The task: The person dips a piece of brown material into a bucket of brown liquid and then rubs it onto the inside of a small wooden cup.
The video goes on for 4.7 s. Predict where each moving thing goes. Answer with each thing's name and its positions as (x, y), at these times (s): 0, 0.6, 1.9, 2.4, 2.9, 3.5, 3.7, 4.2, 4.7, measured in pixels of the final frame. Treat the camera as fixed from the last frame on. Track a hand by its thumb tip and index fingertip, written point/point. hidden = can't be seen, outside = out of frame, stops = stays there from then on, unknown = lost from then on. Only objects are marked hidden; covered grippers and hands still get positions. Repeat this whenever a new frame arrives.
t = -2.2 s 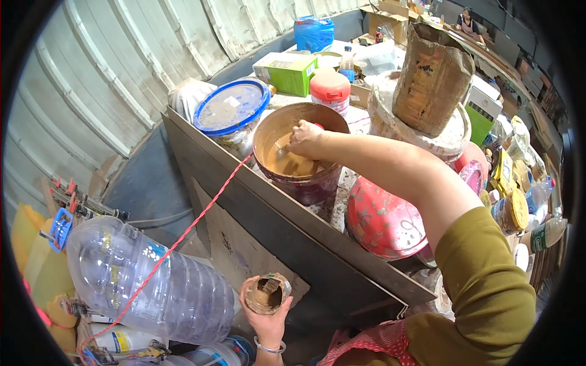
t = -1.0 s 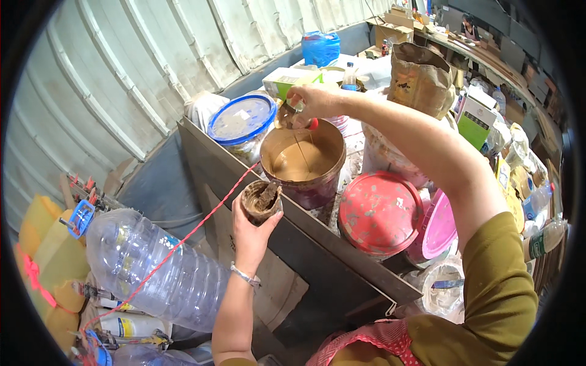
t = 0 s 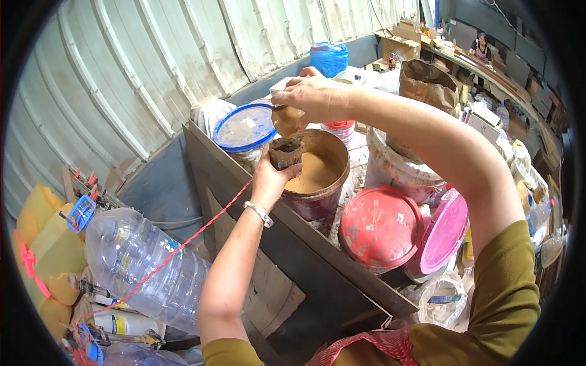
small brown-stained cup: (286, 154) (287, 157) hidden (298, 162) (295, 166) (294, 168) stops
right hand: (302, 125)/(278, 104) (289, 111)/(269, 107) (289, 122)/(270, 116) (290, 129)/(275, 125) (285, 133)/(273, 132) (287, 135)/(271, 132) (287, 137)/(271, 135) stops

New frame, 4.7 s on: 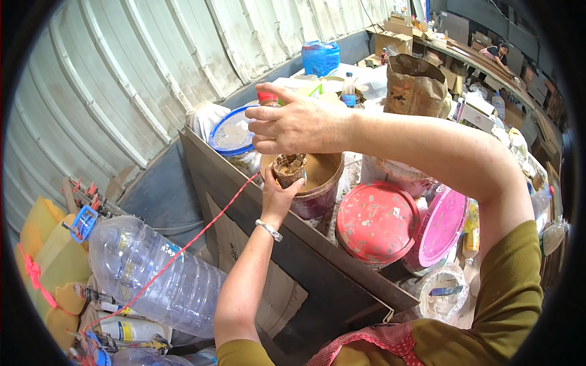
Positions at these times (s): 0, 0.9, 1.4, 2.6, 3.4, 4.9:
small brown-stained cup: (289, 170) (288, 171) (288, 171) (289, 171) (286, 168) (249, 212)
cut plastic bottle scoop with red cap: (277, 121) (275, 122) (275, 122) (278, 129) (285, 134) (285, 164)
left hand: (302, 180)/(282, 162) (300, 180)/(279, 163) (301, 179)/(277, 162) (302, 179)/(279, 161) (301, 177)/(280, 160) (265, 223)/(240, 201)
right hand: (280, 142)/(263, 141) (279, 145)/(262, 144) (279, 143)/(263, 144) (283, 150)/(267, 151) (296, 141)/(275, 126) (291, 175)/(283, 154)

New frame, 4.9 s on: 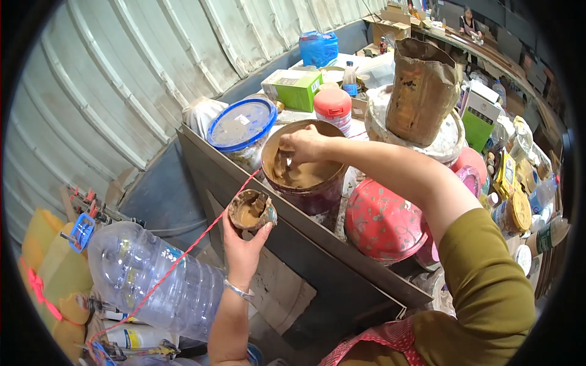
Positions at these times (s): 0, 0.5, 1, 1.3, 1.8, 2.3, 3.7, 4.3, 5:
small brown-stained cup: (252, 211) (268, 177) (269, 172) (282, 154) (288, 156) (293, 161) (298, 167) stops
cut plastic bottle scoop with red cap: (287, 158) (286, 96) (291, 98) (270, 84) (288, 107) (282, 106) (282, 113) (281, 123) (289, 127)
left hand: (269, 223)/(241, 200) (282, 189)/(261, 169) (283, 184)/(261, 163) (294, 164)/(274, 148) (307, 165)/(282, 148) (308, 171)/(286, 153) (312, 178)/(292, 161) stops
right hand: (294, 169)/(285, 148) (294, 111)/(283, 82) (301, 112)/(286, 83) (288, 97)/(263, 66) (289, 120)/(275, 115) (286, 122)/(268, 120) (286, 137)/(277, 135) (287, 144)/(278, 143) (296, 148)/(288, 148)

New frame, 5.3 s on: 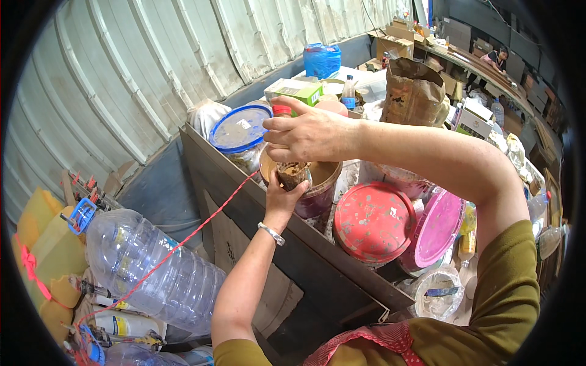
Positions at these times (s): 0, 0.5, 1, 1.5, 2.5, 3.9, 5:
small brown-stained cup: (294, 175) (284, 178) (281, 173) (284, 173) (290, 173) (249, 204) (286, 162)
cut plastic bottle scoop with red cap: (287, 134) (294, 142) hidden hidden (297, 133) (284, 160) (279, 111)
left hand: (308, 182)/(287, 166) (302, 187)/(284, 160) (296, 185)/(274, 159) (299, 186)/(275, 159) (303, 183)/(285, 166) (262, 216)/(244, 193) (299, 173)/(279, 155)
right hand: (294, 154)/(278, 152) (297, 159)/(286, 157) (274, 153)/(275, 151) (277, 149)/(275, 147) (306, 149)/(288, 122) (289, 169)/(281, 147) (295, 125)/(270, 97)

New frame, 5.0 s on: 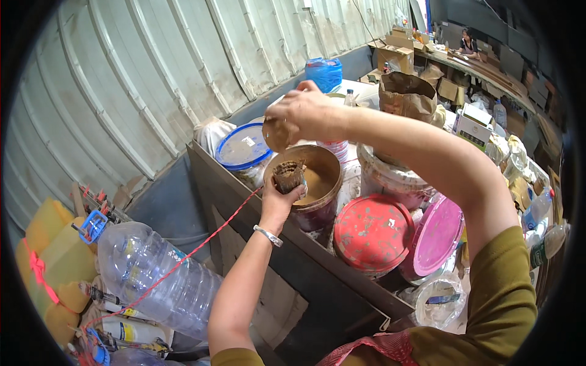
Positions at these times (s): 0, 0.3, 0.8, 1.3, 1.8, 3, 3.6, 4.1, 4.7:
small brown-stained cup: (289, 178) (290, 182) (296, 185) (297, 188) (299, 190) stops
cut plastic bottle scoop with red cap: (280, 130) (288, 145) (289, 136) (287, 137) (286, 136) (287, 141) (290, 152) stops
left hand: (302, 188)/(283, 171) (304, 191)/(285, 176) (308, 195)/(290, 178) (309, 199)/(295, 184) (310, 202)/(297, 183) stops
right hand: (295, 143)/(272, 118) (296, 150)/(276, 145) (289, 152)/(271, 148) (288, 155)/(271, 150) (286, 158)/(278, 154) (290, 162)/(280, 160) (297, 172)/(281, 170) stops

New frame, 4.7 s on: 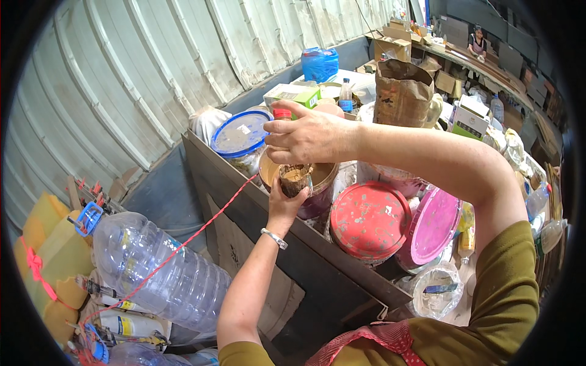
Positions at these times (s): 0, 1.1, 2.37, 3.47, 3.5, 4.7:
small brown-stained cup: (296, 179) (288, 181) hidden (282, 167) (282, 167) (290, 172)
cut plastic bottle scoop with red cap: (287, 136) (294, 133) (291, 138) (269, 121) (271, 125) (284, 122)
right hand: (294, 155)/(276, 154) (304, 148)/(293, 118) (299, 148)/(287, 124) (282, 127)/(259, 104) (283, 130)/(259, 109) (283, 139)/(262, 134)

